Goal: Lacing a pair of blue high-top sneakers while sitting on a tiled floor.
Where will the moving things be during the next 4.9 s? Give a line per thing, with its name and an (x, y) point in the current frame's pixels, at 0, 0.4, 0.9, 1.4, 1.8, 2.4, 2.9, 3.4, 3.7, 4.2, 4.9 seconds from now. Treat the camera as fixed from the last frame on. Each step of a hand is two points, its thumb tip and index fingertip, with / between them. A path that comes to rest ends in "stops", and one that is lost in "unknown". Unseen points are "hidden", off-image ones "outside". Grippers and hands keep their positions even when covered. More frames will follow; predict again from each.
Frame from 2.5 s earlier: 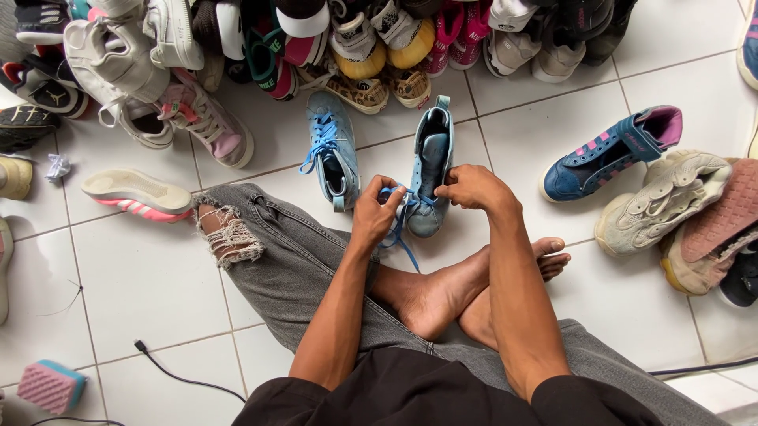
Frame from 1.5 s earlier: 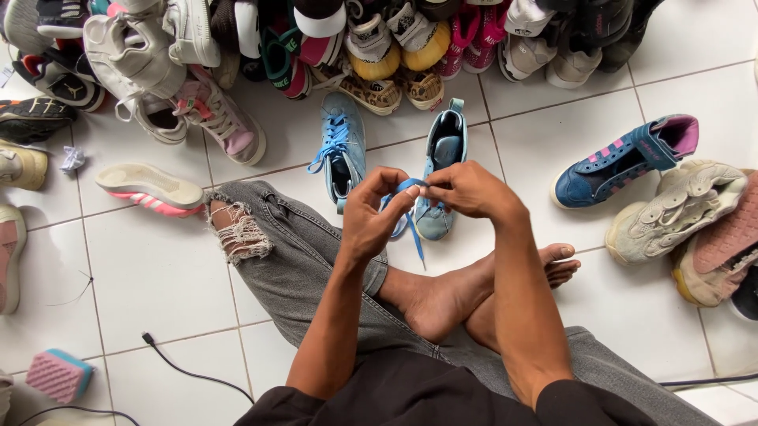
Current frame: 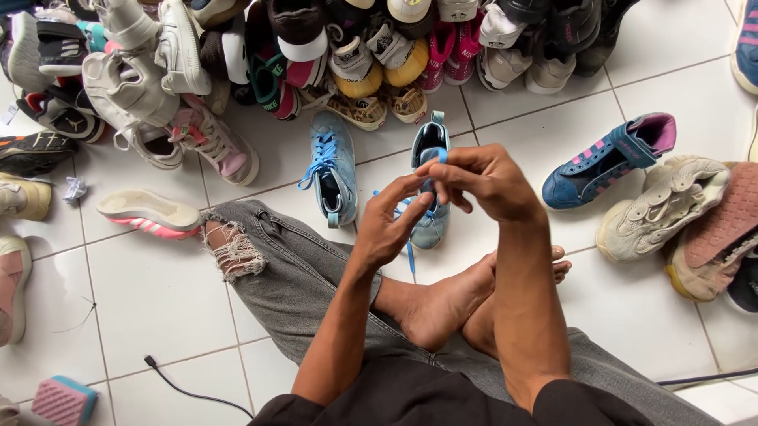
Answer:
blue shoelace: (412, 199) (401, 218) (405, 217) (403, 217) (405, 219) (406, 213) (414, 213) (386, 208) stops
left hand: (435, 195)/(439, 169) (393, 243)/(391, 254) (406, 206)/(409, 216) (406, 212)/(408, 229) (383, 225)/(383, 226) (426, 216)/(433, 205) (420, 211)/(426, 203) (426, 210)/(432, 207) (426, 208)/(433, 204) (430, 210)/(437, 207) (430, 210)/(439, 201)
right hand: (434, 168)/(422, 168) (478, 135)/(468, 135) (424, 212)/(419, 218) (416, 225)/(414, 228) (451, 214)/(458, 226) (438, 221)/(434, 230) (444, 210)/(445, 215) (439, 204)/(447, 212) (438, 202)/(448, 212) (442, 201)/(449, 212) (450, 210)/(452, 208)

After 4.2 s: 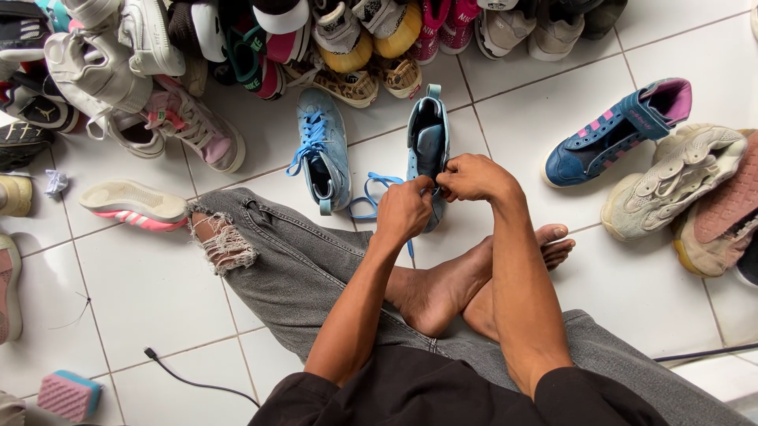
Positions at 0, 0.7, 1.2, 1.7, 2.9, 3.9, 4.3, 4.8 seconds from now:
blue shoelace: (379, 192) (380, 193) (387, 189) (431, 189) (444, 188) stops
left hand: (426, 193)/(434, 189) (427, 192)/(436, 182) (429, 186)/(433, 180) (430, 185)/(432, 180) (431, 185)/(432, 180) (420, 182)/(422, 166) (413, 184)/(422, 173) (412, 187)/(417, 173)
right hand: (438, 183)/(447, 193) (448, 192)/(450, 189) (461, 187)/(466, 191) (472, 160)/(474, 176) (458, 158)/(468, 164) (456, 179)/(470, 190) (464, 178)/(478, 198) (454, 189)/(465, 192)

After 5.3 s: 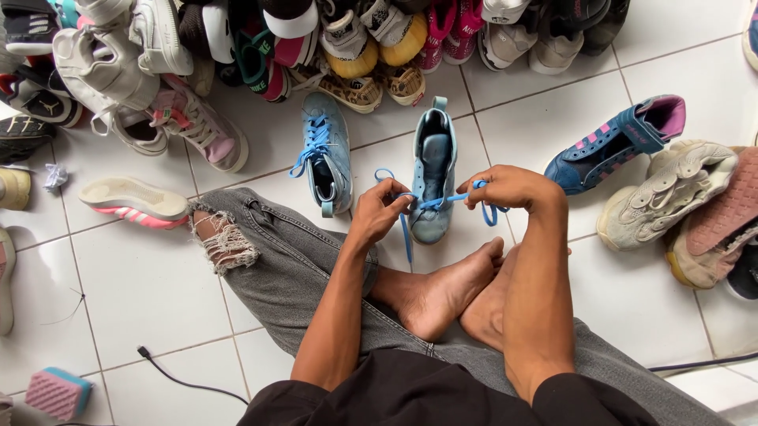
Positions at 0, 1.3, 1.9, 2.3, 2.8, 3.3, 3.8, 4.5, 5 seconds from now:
blue shoelace: (437, 202) (428, 206) (426, 203) (425, 196) (423, 198) (441, 198) (437, 201) (418, 207) (417, 207)
left hand: (408, 199)/(409, 194) (418, 196)/(414, 185) (428, 183)/(435, 173) (391, 173)/(401, 156) (423, 175)/(430, 162) (407, 168)/(417, 165) (434, 193)/(438, 190) (404, 190)/(407, 182) (404, 191)/(407, 183)
right hand: (471, 204)/(472, 212) (445, 199)/(451, 216) (426, 193)/(422, 198) (474, 210)/(470, 216) (430, 192)/(421, 192) (483, 200)/(488, 202) (426, 182)/(420, 179) (429, 195)/(427, 199) (427, 192)/(428, 201)

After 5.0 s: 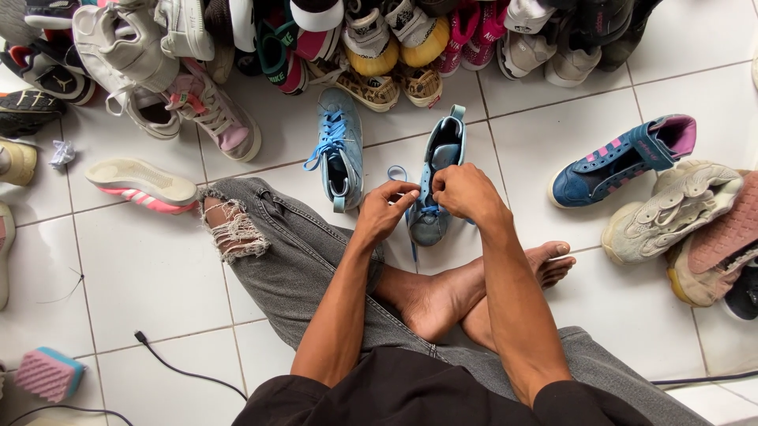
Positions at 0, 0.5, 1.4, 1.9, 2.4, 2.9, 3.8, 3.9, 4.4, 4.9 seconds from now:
blue shoelace: (428, 208) (427, 209) (424, 203) (424, 205) (425, 203) (412, 205) stops
left hand: (415, 192)/(419, 184) (416, 193)/(420, 186) (403, 182)/(405, 176) (415, 184)/(411, 177) (410, 188)/(416, 189) (392, 180)/(392, 185) (409, 197)/(407, 207) (405, 194)/(402, 206) (403, 185)/(397, 192) (421, 203)/(419, 203)
right hand: (438, 194)/(438, 203) (433, 192)/(434, 200) (430, 187)/(427, 196) (432, 186)/(429, 197) (429, 185)/(428, 197) (432, 190)/(430, 199) (432, 191)/(430, 199) (434, 191)/(431, 199) (464, 196)/(454, 199) (434, 192)/(435, 201)

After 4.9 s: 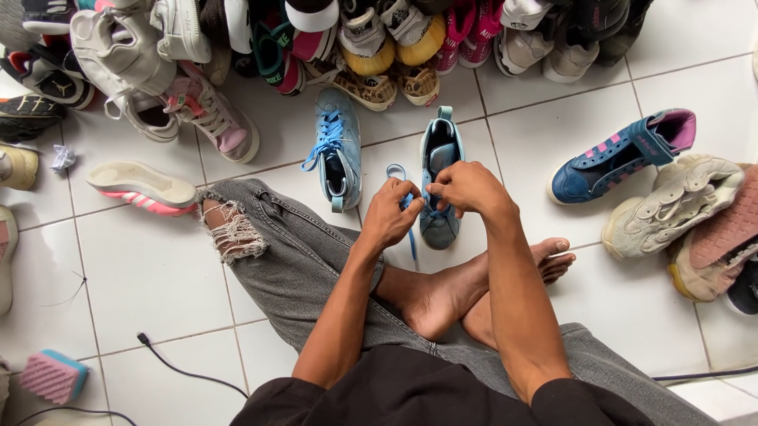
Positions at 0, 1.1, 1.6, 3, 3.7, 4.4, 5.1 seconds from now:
blue shoelace: (413, 205) (409, 199) (410, 194) (428, 184) (433, 184) (431, 190) (391, 191)
left hand: (420, 201)/(418, 202) (387, 189)/(387, 192) (409, 208)/(409, 200) (391, 216)/(378, 227) (411, 205)/(405, 217) (427, 171)/(431, 164) (429, 196)/(434, 195)
right hand: (433, 190)/(434, 199) (432, 187)/(436, 196) (429, 183)/(431, 190) (477, 125)/(467, 134) (484, 122)/(472, 122) (445, 160)/(440, 158) (443, 187)/(457, 194)

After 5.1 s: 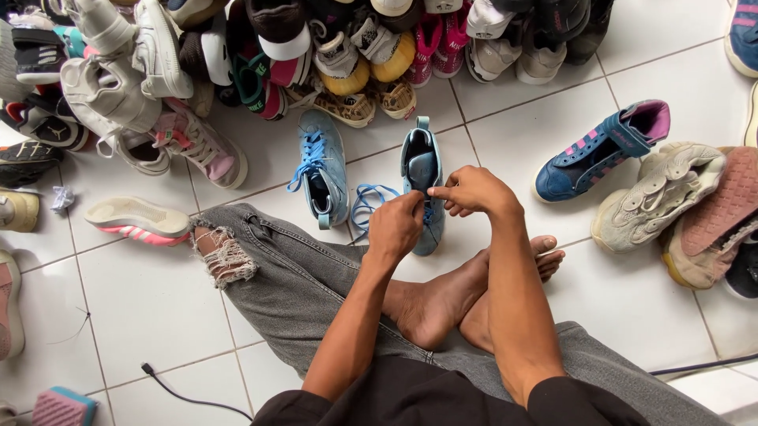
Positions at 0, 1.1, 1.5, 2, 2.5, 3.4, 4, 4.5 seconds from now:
blue shoelace: (381, 204) (376, 208) (434, 206) (434, 204) (438, 205) (431, 206) (442, 199) (434, 206)
left hand: (419, 205)/(424, 204) (433, 204)/(435, 202) (431, 202)/(433, 202) (429, 204)/(432, 204) (428, 205)/(433, 205) (413, 200)/(423, 188) (420, 202)/(423, 195) (414, 206)/(413, 201)
right hand: (431, 196)/(446, 202) (445, 212)/(450, 216) (477, 207)/(482, 216) (442, 212)/(454, 210) (477, 209)/(488, 221) (458, 212)/(467, 220) (463, 187)/(477, 192) (449, 207)/(453, 209)

